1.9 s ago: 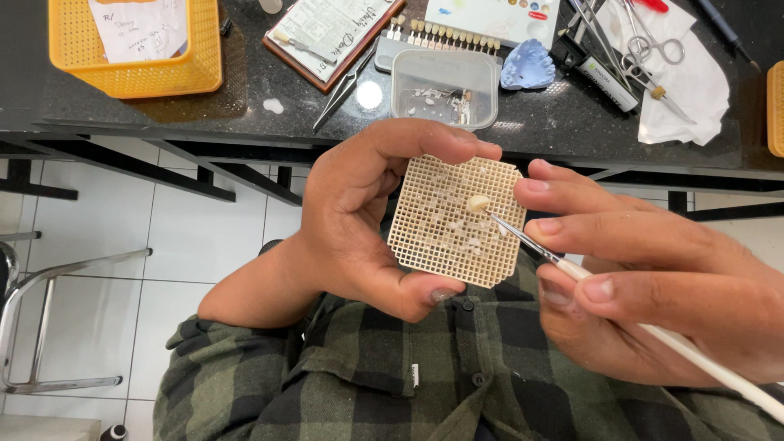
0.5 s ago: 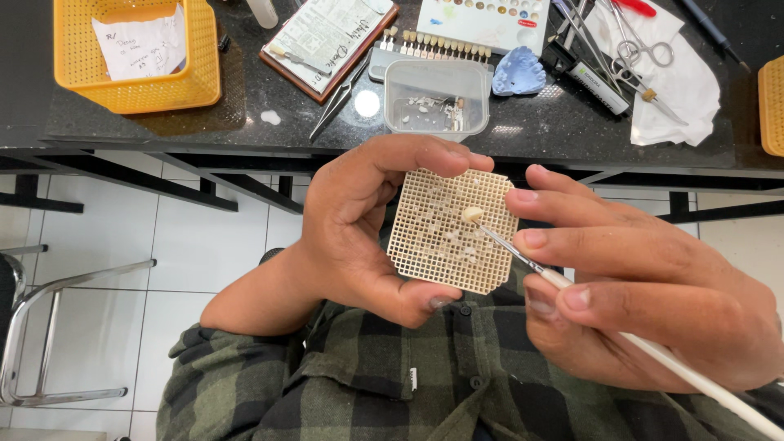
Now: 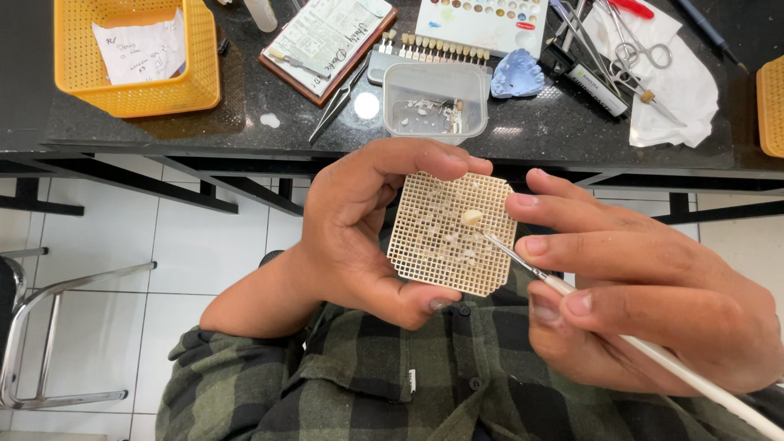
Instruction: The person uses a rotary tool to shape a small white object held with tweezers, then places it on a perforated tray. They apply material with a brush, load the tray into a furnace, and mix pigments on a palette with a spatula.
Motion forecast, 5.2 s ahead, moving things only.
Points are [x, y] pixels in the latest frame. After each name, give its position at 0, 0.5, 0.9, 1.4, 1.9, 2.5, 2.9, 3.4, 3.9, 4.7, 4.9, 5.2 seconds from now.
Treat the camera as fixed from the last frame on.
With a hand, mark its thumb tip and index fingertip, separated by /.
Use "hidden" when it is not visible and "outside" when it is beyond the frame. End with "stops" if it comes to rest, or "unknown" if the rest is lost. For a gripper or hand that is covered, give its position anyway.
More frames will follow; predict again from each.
white-handled fine brush: [631, 339] [625, 342] [632, 343] [638, 343] [637, 346] [637, 342] [635, 343] [622, 344] [624, 344] [621, 345] [616, 346] [614, 346]

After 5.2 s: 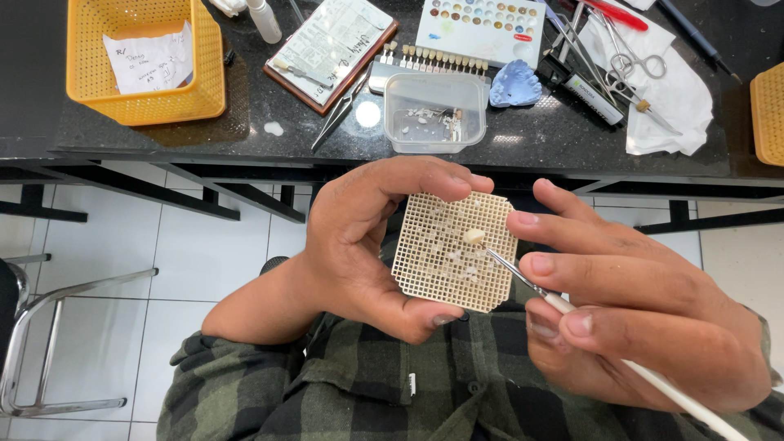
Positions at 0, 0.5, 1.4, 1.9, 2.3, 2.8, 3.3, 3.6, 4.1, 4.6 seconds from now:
white-handled fine brush: [612, 352] [613, 353] [619, 349] [625, 358] [621, 353] [629, 355] [632, 354] [632, 356] [622, 354] [623, 356]
right hand: [528, 324]/[571, 302] [525, 325]/[569, 305] [529, 323]/[573, 301] [533, 324]/[582, 305] [535, 321]/[578, 303] [538, 322]/[587, 302] stops

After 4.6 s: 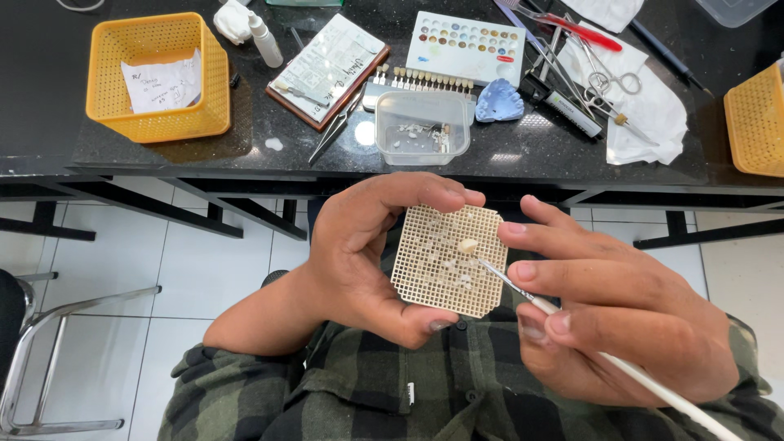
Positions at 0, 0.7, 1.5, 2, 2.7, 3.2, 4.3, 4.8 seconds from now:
beige perforated firing tray: [450, 260] [451, 262] [452, 261] [453, 261] [454, 259] [452, 249] [482, 212] [504, 192]
white-handled fine brush: [603, 354] [605, 356] [608, 352] [605, 355] [609, 356] [722, 345] [645, 106] [656, 108]
left hand: [448, 319]/[447, 202] [451, 322]/[448, 203] [449, 321]/[448, 204] [450, 321]/[449, 205] [453, 319]/[449, 204] [450, 307]/[446, 196] [483, 251]/[486, 172] [506, 235]/[507, 152]
right hand: [519, 324]/[563, 302] [523, 326]/[565, 306] [527, 323]/[567, 305] [522, 324]/[561, 305] [523, 329]/[570, 305] [598, 293]/[648, 275] [661, 121]/[652, 65] unknown

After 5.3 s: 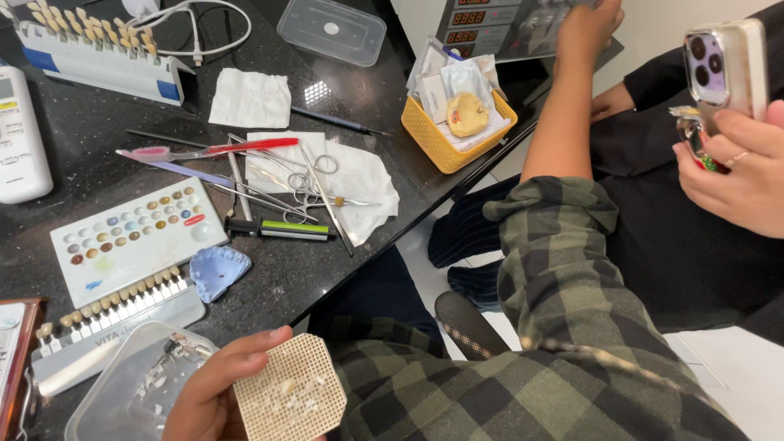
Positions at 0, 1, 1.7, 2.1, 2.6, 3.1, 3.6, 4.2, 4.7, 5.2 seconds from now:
beige perforated firing tray: [289, 392] [318, 336] [253, 375] [302, 354] [343, 314] [351, 324] [350, 323] [348, 304] [359, 294] [408, 231]
left hand: [288, 412]/[263, 351] [348, 381]/[286, 290] [290, 420]/[210, 322] [333, 399]/[273, 305] [364, 365]/[312, 277] [370, 378]/[323, 286] [366, 377]/[323, 272] [345, 354]/[296, 254] [360, 352]/[306, 246] [363, 349]/[302, 228]
right hand: outside [533, 55]/[550, 19] [375, 341]/[377, 325] [382, 366]/[310, 277] [387, 354]/[344, 261] [407, 386]/[367, 264] [384, 376]/[371, 266] [381, 357]/[368, 248] [381, 339]/[370, 241] [422, 280]/[422, 183]

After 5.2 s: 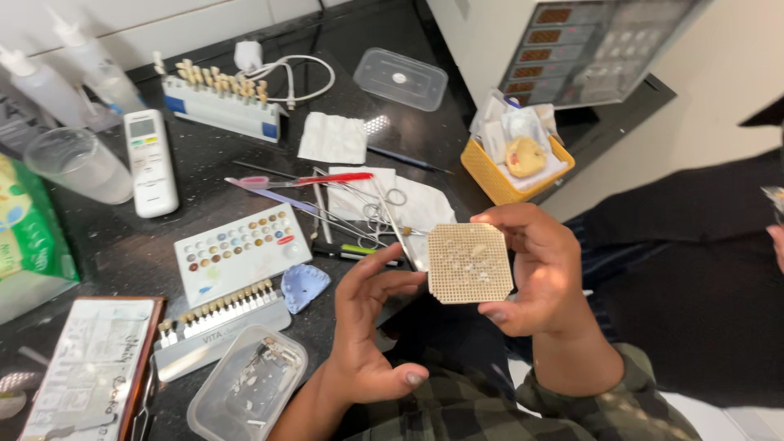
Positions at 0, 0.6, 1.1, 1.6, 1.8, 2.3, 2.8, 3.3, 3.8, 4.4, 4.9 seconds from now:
beige perforated firing tray: [469, 262] [392, 230] [401, 213] [411, 217] [404, 217] [390, 252] [376, 282] [372, 282] [375, 286] stops
small ivory dental crown: hidden hidden hidden hidden hidden hidden hidden hidden [523, 149] [530, 143] [525, 182]
left hand: [423, 370]/[372, 255] [409, 344]/[397, 314] [381, 339]/[370, 310] [372, 311]/[368, 289] [367, 307]/[362, 289] [376, 306]/[333, 231] [387, 317]/[355, 248] [387, 315]/[351, 250] [391, 319]/[356, 253] stops
right hand: [483, 308]/[482, 219] [417, 266]/[406, 188] [415, 248]/[414, 180] [424, 255]/[429, 190] [418, 252]/[422, 191] [408, 288]/[404, 219] [400, 320]/[388, 244] [500, 162]/[508, 147] [520, 153]/[532, 150] [529, 145]/[539, 145] [521, 186]/[538, 177]

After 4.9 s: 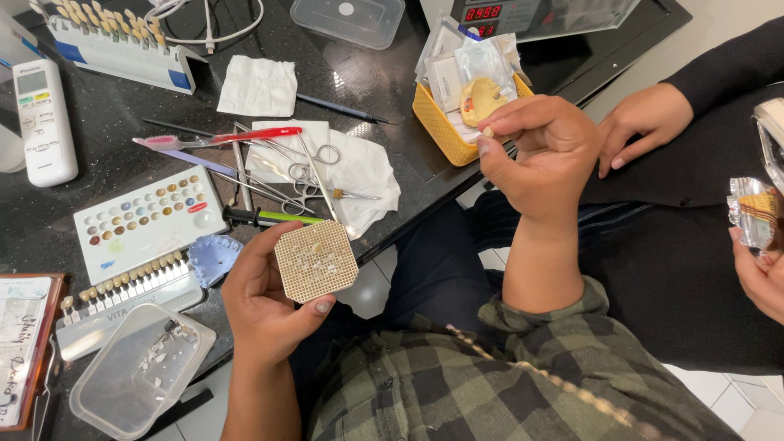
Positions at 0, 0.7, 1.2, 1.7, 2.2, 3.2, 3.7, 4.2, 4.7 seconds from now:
beige perforated firing tray: [316, 261] [318, 261] [319, 258] [322, 257] [325, 259] [327, 257] [325, 238] [330, 235] [332, 250]
small ivory dental crown: [488, 132] [486, 141] [522, 132] [505, 90] [498, 89] hidden hidden hidden hidden
left hand: [329, 295]/[296, 224] [333, 295]/[299, 224] [335, 291]/[299, 221] [339, 291]/[305, 221] [340, 294]/[306, 224] [340, 291]/[308, 221] [340, 271]/[305, 204] [344, 269]/[308, 199] [349, 284]/[312, 214]
right hand: [484, 138]/[502, 126] [480, 146]/[501, 135] [529, 136]/[528, 121] [510, 89]/[516, 82] [501, 94]/[509, 86] [512, 95]/[507, 86] [388, 243]/[366, 170] [373, 260]/[347, 187] [372, 285]/[345, 207]

